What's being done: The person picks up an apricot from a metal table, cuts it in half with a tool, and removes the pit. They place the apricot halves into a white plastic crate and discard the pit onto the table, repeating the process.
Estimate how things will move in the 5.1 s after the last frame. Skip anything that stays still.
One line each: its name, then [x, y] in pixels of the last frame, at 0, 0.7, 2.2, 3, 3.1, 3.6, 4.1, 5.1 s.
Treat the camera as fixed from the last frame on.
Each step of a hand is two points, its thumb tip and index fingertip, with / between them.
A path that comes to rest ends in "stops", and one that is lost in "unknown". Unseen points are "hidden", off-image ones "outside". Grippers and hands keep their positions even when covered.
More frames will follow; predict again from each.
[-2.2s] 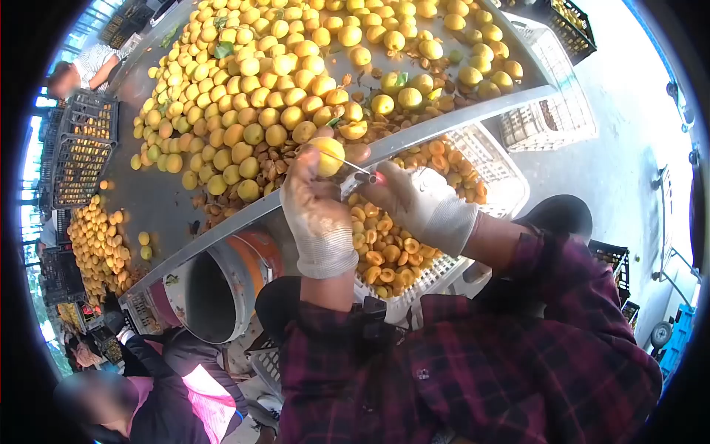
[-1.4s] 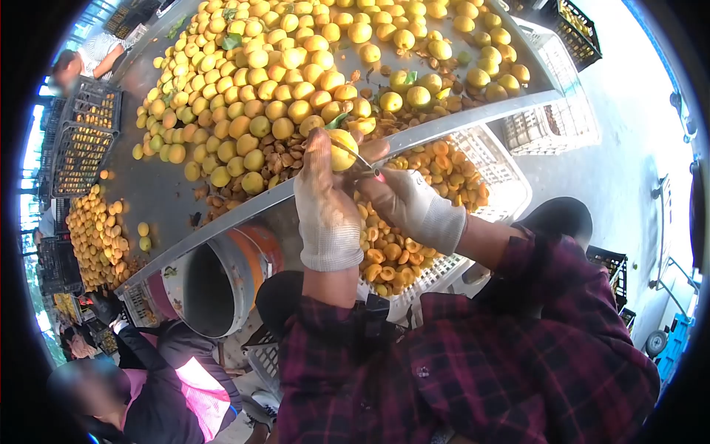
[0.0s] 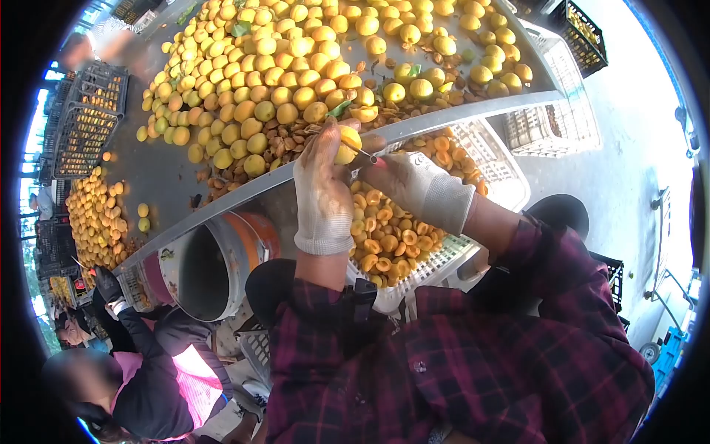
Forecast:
red-handled curved pitting knife: [373, 159] [379, 184] [367, 34] [362, 86] [401, 49] [408, 63] [419, 71] [414, 135]
yellow apricot: [345, 144] [360, 169] [283, 148] [345, 135] [341, 134] [338, 149] [327, 146] [334, 149]
left hand: [328, 130]/[355, 125] [323, 151]/[348, 135] [254, 125]/[284, 103] [329, 110]/[347, 94] [319, 110]/[340, 93] [306, 109]/[342, 107] [298, 107]/[340, 106] [314, 115]/[348, 109]
right hand: [364, 171]/[365, 172] [375, 207]/[379, 195] [368, 71]/[362, 58] [337, 130]/[344, 111] [376, 61]/[375, 84] [368, 63]/[349, 83] [352, 97]/[352, 112] [343, 159]/[345, 145]

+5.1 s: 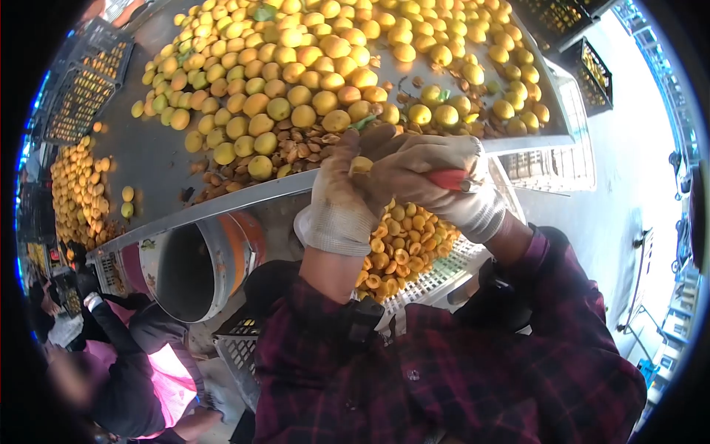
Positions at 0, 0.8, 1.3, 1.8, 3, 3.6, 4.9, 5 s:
red-handled curved pitting knife: [464, 180] [382, 210] [385, 55] [404, 87] [425, 137] [402, 140] [421, 141] [420, 143]
yellow apricot: [361, 169] [370, 169] [432, 208] hidden hidden hidden hidden hidden
orange-yellow apricot: hidden hidden [370, 70] [371, 109] [394, 140] [376, 145] [356, 118] [354, 119]
left hand: [344, 128]/[382, 128] [350, 133]/[386, 135] [429, 171]/[434, 165] [346, 129]/[346, 106] [391, 162]/[376, 122] [382, 161]/[370, 123] [357, 132]/[348, 99] [354, 130]/[345, 98]
right hand: [387, 191]/[387, 174] [389, 198]/[388, 178] [370, 70]/[386, 68] [374, 140]/[379, 96] [421, 151]/[432, 136] [395, 149]/[408, 156] [424, 151]/[422, 171] [419, 153]/[418, 170]

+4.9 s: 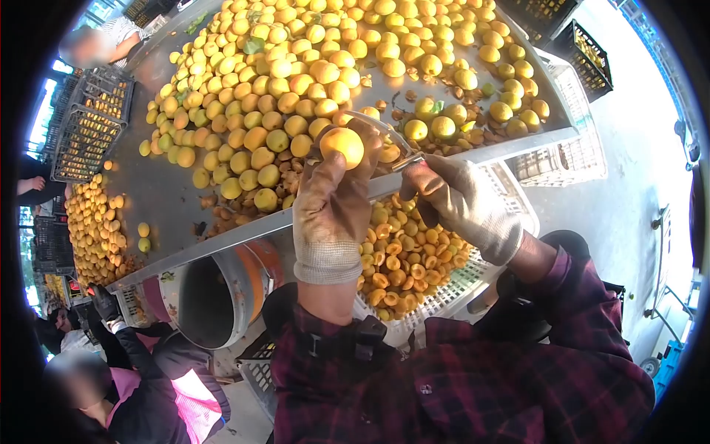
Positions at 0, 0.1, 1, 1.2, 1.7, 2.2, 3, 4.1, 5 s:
red-handled curved pitting knife: [410, 162] [410, 163] [402, 169] [408, 164] [415, 157] [423, 153] [439, 134] [402, 179] [415, 158]
orange-yellow apricot: [342, 148] [341, 148] [345, 150] [336, 149] [354, 151] [358, 153] [390, 162] [327, 164] [345, 146]
left hand: [344, 162]/[333, 129] [341, 160]/[331, 128] [320, 152]/[342, 126] [312, 162]/[326, 126] [350, 170]/[329, 118] [369, 185]/[339, 116] [405, 196]/[388, 119] [299, 157]/[330, 128] [341, 164]/[329, 122]
right hand: [412, 172]/[416, 191] [407, 175]/[413, 190] [398, 183]/[399, 197] [406, 172]/[407, 192] [417, 158]/[413, 194] [410, 176]/[407, 181] [410, 175]/[409, 151] [400, 189]/[394, 181] [414, 167]/[407, 188]

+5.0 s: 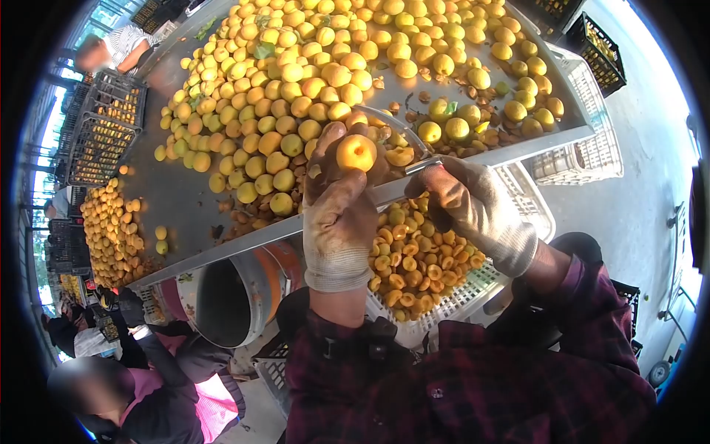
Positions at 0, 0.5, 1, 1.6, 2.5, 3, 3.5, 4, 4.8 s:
red-handled curved pitting knife: [426, 165] [410, 182] [404, 188] [394, 183] [397, 180] [404, 178] [404, 180] [391, 190] [389, 198]
orange-yellow apricot: [356, 154] [346, 154] [347, 156] [351, 155] [373, 160] [378, 163] [377, 161] [361, 169] [347, 175]
left hand: [352, 173]/[339, 129] [340, 175]/[326, 132] [351, 182]/[322, 128] [358, 173]/[337, 134] [372, 162]/[361, 154] [386, 166]/[371, 150] [364, 157]/[360, 153] [349, 160]/[362, 154] [324, 171]/[346, 162]
right hand: [425, 176]/[419, 195] [402, 197]/[408, 195] [396, 204]/[398, 194] [385, 207]/[393, 182] [390, 198]/[400, 185] [395, 197]/[408, 182] [391, 203]/[403, 181] [398, 208]/[396, 180] [396, 215]/[399, 199]

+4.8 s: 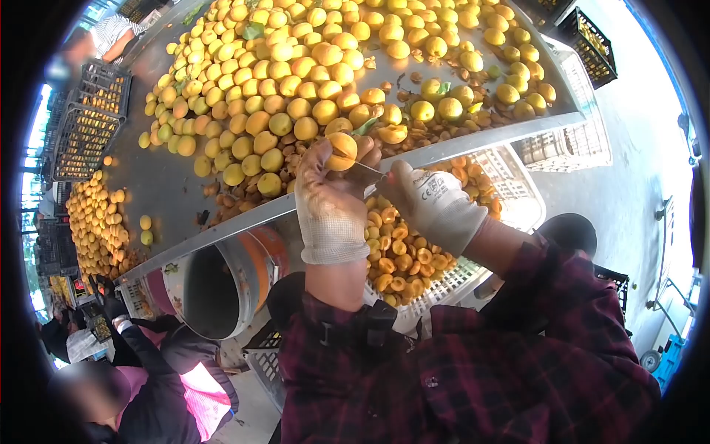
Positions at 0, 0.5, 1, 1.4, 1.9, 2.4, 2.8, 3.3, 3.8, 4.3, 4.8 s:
red-handled curved pitting knife: [383, 175] [416, 183] [436, 105] [440, 131] [545, 93] [500, 105] [494, 93] [527, 63] [508, 44] [542, 56] [529, 27]
orange-yellow apricot: [339, 151] [317, 148] [416, 137] [415, 161] [438, 167] [420, 171] [426, 172] [423, 155] [440, 156] hidden hidden
left hand: [316, 147]/[339, 138] [296, 145]/[315, 140] [401, 181]/[404, 156] [417, 171]/[399, 128] [450, 178]/[441, 147] [436, 178]/[425, 162] [442, 182]/[435, 160] [417, 135]/[420, 135] [457, 156]/[457, 151] [459, 183]/[462, 168] [451, 147]/[434, 105]
right hand: [390, 193]/[394, 176] [412, 207]/[414, 192] [448, 127]/[414, 136] [437, 160]/[417, 160] [524, 73]/[505, 132] [461, 103]/[439, 124] [476, 77]/[462, 98] [507, 52]/[499, 77] [488, 58]/[488, 59] [520, 55]/[529, 57] [521, 42]/[503, 40]

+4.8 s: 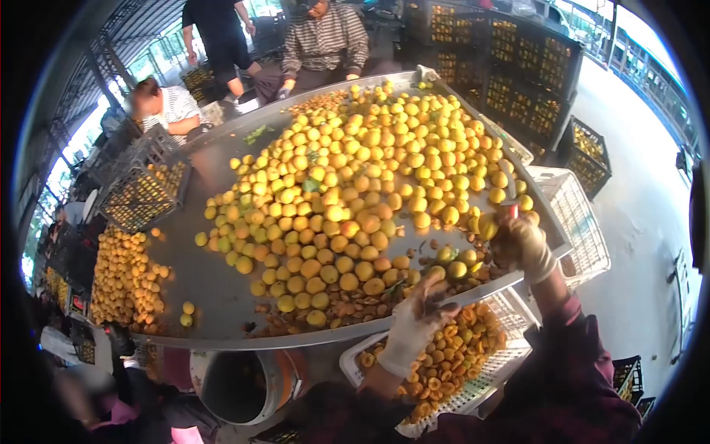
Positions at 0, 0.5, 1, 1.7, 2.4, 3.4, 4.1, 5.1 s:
red-handled curved pitting knife: [510, 204] [452, 250] [445, 277] [437, 287] [445, 268] [429, 307] [421, 314] [410, 311]
greenish-yellow apricot: [489, 228] [414, 274] [423, 283] [416, 295] [408, 280] [401, 293] [405, 295] [395, 296]
left hand: [449, 306]/[441, 276] [406, 287]/[402, 260] [423, 298]/[414, 266] [416, 306]/[411, 279] [398, 288]/[407, 265] [390, 290]/[407, 275] [391, 290]/[408, 273] [390, 292]/[400, 284]
right hand: [503, 221]/[493, 218] [453, 262]/[444, 267] [451, 284]/[447, 288] [441, 293]/[434, 307] [468, 266]/[451, 302] [433, 308]/[429, 324] [415, 322]/[406, 321] [401, 319]/[400, 310]

